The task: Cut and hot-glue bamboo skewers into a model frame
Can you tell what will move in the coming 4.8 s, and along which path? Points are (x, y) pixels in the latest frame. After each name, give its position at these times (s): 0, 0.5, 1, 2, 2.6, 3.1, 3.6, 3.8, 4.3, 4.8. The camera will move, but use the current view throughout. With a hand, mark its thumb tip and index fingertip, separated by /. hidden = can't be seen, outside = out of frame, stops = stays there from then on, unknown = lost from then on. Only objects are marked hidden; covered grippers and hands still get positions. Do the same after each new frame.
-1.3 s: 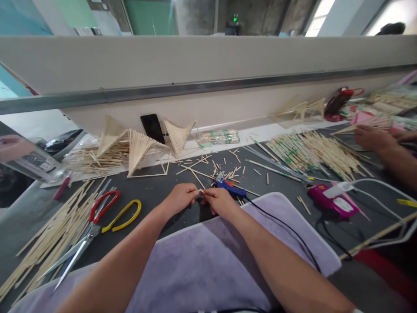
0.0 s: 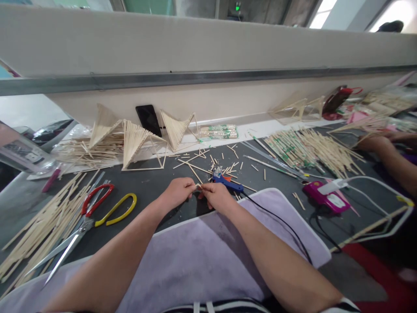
blue hot glue gun: (225, 182) (225, 182) (225, 182) (225, 182) (225, 182) (225, 182) (225, 182) (225, 182) (218, 181) (220, 168)
right hand: (204, 192)/(198, 198) (204, 193)/(199, 198) (205, 193)/(199, 197) (204, 192)/(199, 197) (215, 181)/(210, 185) (206, 190)/(201, 192) (205, 191)/(199, 195) (205, 190)/(201, 193) (230, 187)/(222, 171) (222, 174)/(223, 162)

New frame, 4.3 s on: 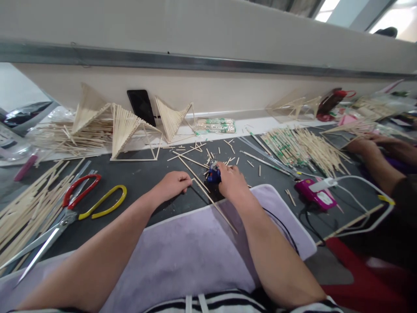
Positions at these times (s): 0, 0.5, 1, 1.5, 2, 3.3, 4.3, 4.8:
blue hot glue gun: (214, 176) (222, 161) (221, 163) (230, 159) (221, 163) (224, 160) (215, 173) (215, 176)
long bamboo skewer: hidden (187, 181) hidden hidden hidden (171, 192) (188, 181) (186, 179)
left hand: (193, 182)/(190, 188) (191, 183)/(188, 189) (191, 183)/(189, 189) (191, 183)/(189, 189) (192, 182)/(190, 186) (177, 165)/(174, 154) (185, 181)/(189, 182) (189, 178)/(190, 181)
right hand: (224, 182)/(217, 165) (219, 169)/(220, 156) (216, 172)/(219, 159) (222, 169)/(222, 164) (215, 173)/(218, 158) (216, 169)/(223, 154) (214, 180)/(211, 167) (210, 187)/(211, 171)

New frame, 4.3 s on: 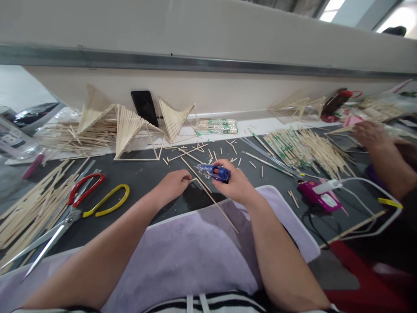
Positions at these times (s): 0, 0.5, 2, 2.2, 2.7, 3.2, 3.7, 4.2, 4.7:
right hand: (216, 180)/(213, 167) (212, 187)/(214, 172) (211, 184)/(216, 170) (211, 184)/(216, 170) (212, 183)/(217, 171) (215, 174)/(219, 175) (216, 174)/(222, 161) (219, 174)/(220, 159) (201, 182)/(199, 182)

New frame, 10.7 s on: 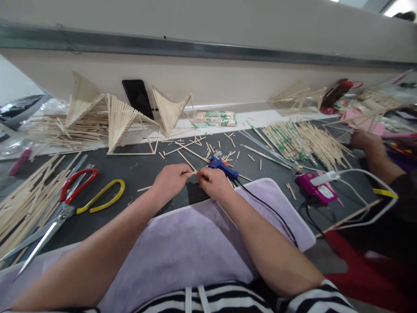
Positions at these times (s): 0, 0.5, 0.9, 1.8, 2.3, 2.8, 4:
left hand: (189, 174)/(191, 178) (189, 174)/(191, 178) (189, 174)/(191, 178) (189, 174)/(191, 178) (189, 174)/(191, 179) (190, 174)/(191, 178) (167, 171)/(169, 172)

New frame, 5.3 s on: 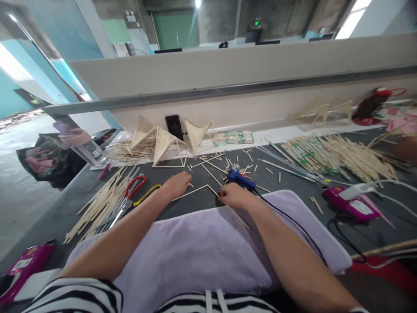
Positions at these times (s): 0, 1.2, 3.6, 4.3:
lavender cloth mat: (205, 250) (205, 250) (198, 273) (205, 268)
left hand: (188, 183)/(191, 184) (181, 188)/(181, 188) unknown
right hand: (221, 199)/(223, 201) (220, 183)/(221, 186) (360, 281)/(372, 285) (226, 184)/(222, 179)

